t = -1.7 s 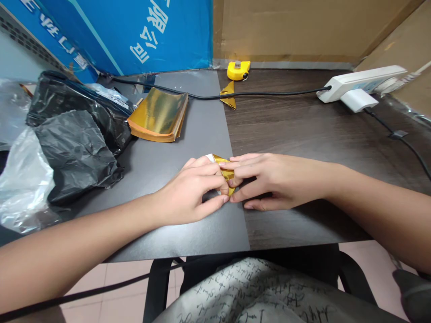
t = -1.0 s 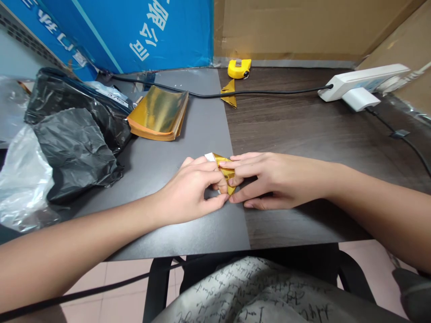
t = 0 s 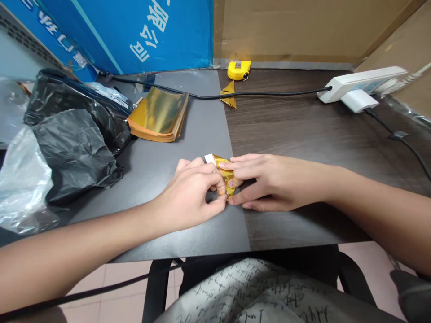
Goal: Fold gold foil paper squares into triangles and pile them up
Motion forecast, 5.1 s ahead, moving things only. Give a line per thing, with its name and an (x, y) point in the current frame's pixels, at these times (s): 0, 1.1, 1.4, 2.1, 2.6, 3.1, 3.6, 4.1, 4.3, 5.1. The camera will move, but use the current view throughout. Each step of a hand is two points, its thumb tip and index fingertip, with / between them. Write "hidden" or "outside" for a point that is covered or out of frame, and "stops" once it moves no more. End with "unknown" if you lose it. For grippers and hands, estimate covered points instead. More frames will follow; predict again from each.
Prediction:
folded gold foil triangle: (225, 174) (226, 175) (222, 171) (222, 172) (221, 174) (224, 218) (224, 220) (214, 179) stops
left hand: (221, 196)/(218, 199) (215, 170)/(217, 169) (213, 176)/(207, 181) (217, 179)/(224, 165) (218, 177)/(220, 169) (226, 225)/(232, 205) (226, 229)/(229, 209) (216, 192)/(214, 173) stops
right hand: (244, 207)/(231, 207) (252, 205)/(239, 196) (248, 171)/(238, 165) (241, 166)/(229, 154) (240, 172)/(230, 164) (233, 252)/(247, 248) (232, 247)/(251, 252) (221, 199)/(223, 199) stops

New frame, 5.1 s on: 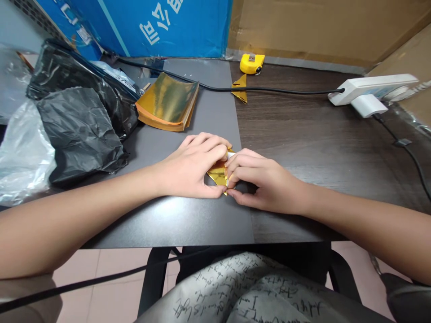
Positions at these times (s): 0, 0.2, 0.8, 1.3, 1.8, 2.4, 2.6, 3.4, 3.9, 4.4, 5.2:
folded gold foil triangle: (220, 173) (221, 173) (221, 173) (223, 174) (225, 173) (224, 170) (229, 169) (239, 220) (232, 189) (229, 165) (228, 165)
left hand: (224, 188)/(223, 166) (223, 188)/(223, 166) (224, 187)/(223, 167) (225, 189)/(224, 170) (225, 191)/(226, 167) (214, 187)/(224, 162) (216, 186)/(216, 186) (218, 245)/(219, 248) (211, 192)/(207, 195) (212, 167)/(204, 172) (210, 165)/(200, 171)
right hand: (230, 190)/(232, 192) (231, 191)/(232, 195) (237, 199)/(234, 196) (236, 200)/(234, 200) (242, 180)/(238, 180) (254, 178)/(238, 171) (260, 177)/(242, 169) (277, 240)/(263, 221) (254, 204)/(254, 202) (249, 171)/(252, 176) (249, 169)/(257, 176)

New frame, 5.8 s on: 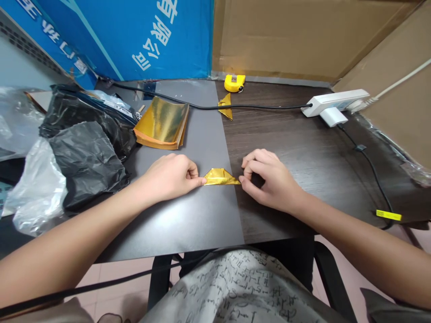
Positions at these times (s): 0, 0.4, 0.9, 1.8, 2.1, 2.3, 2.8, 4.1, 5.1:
folded gold foil triangle: (220, 177) (213, 177) (212, 178) (243, 181) (230, 113) (227, 110) (225, 105) (225, 113) (224, 113)
left hand: (204, 181)/(192, 185) (202, 181)/(187, 188) (204, 191)/(204, 183) (221, 183)/(231, 186) (226, 109)/(219, 120) (230, 111)/(222, 112) (224, 111)/(227, 99) (222, 107)/(215, 105) (219, 116)/(223, 117)
right hand: (240, 179)/(245, 184) (224, 216)/(217, 180) (225, 215)/(217, 181) (263, 184)/(249, 182) (246, 111)/(235, 113) (235, 108)/(228, 110) (234, 103)/(227, 100) (230, 104)/(226, 105) (226, 106)/(220, 102)

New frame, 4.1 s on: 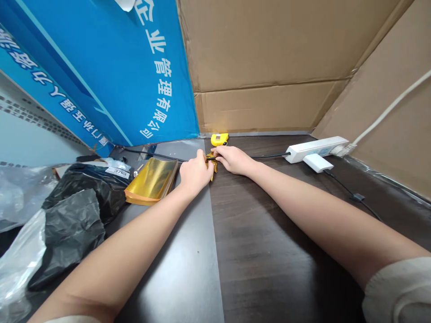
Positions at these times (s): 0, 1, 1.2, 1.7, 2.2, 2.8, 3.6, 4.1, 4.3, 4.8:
gold foil paper sheet: (153, 179) (153, 179) (153, 179) (153, 179) (153, 179) (153, 179) (153, 179) (153, 179) (153, 179) (159, 169)
left hand: (208, 162)/(203, 160) (206, 170)/(211, 170) (207, 168)/(210, 171) (207, 169)/(211, 172) (205, 170)/(213, 169) (206, 167)/(215, 166) (206, 168)/(216, 167) (207, 169)/(214, 167) (208, 168)/(214, 163) (168, 179)/(164, 181)
right hand: (217, 158)/(214, 159) (214, 160)/(208, 157) (214, 160)/(208, 157) (217, 158)/(209, 150) (216, 160)/(208, 153) (215, 162)/(207, 151) (215, 161)/(209, 157) stops

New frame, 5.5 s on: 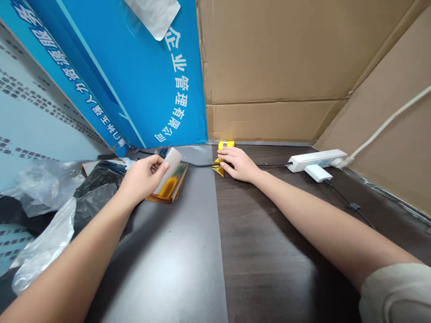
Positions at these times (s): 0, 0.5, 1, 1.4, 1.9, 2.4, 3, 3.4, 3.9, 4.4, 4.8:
gold foil paper sheet: (167, 170) (210, 181) (214, 210) (198, 233) (202, 193) (218, 204) (217, 200) (208, 207) (208, 222) stops
left hand: (171, 165)/(165, 171) (190, 182)/(188, 183) (201, 223)/(207, 229) (205, 208)/(215, 200) (192, 193)/(195, 193) (202, 215)/(208, 216) (205, 201)/(204, 182) (206, 199)/(206, 201) (208, 203)/(200, 211) stops
right hand: (219, 164)/(214, 159) (215, 191)/(211, 176) (226, 185)/(226, 188) (208, 205)/(217, 209) (227, 238)/(210, 192) (235, 208)/(222, 207) (224, 199)/(235, 202) (208, 195)/(217, 183) (208, 209)/(210, 196) stops

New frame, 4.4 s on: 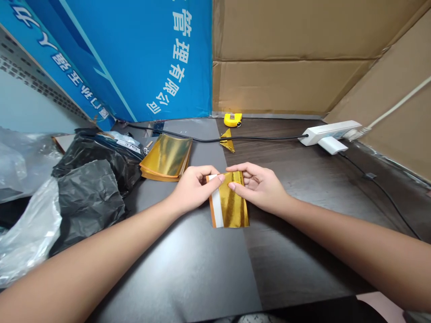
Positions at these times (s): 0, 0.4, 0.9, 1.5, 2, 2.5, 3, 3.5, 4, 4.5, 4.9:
gold foil paper sheet: (228, 200) (228, 199) (227, 200) (230, 201) (229, 190) (222, 178) (229, 187) (228, 178) (229, 181) (222, 173) (230, 193)
left hand: (228, 177)/(218, 188) (227, 176)/(217, 187) (228, 175)/(220, 187) (230, 177)/(219, 188) (225, 168)/(218, 177) (215, 161)/(210, 171) (224, 166)/(215, 175) (235, 182)/(228, 175) (235, 184)/(228, 177) (233, 175)/(224, 171) (234, 192)/(228, 191)
right hand: (228, 186)/(224, 172) (228, 186)/(223, 173) (232, 174)/(232, 179) (237, 171)/(239, 182) (229, 184)/(245, 193) (228, 196)/(245, 197) (231, 182)/(246, 192) (239, 172)/(245, 185) (236, 176)/(244, 181) (233, 186)/(244, 191) (235, 182)/(239, 180)

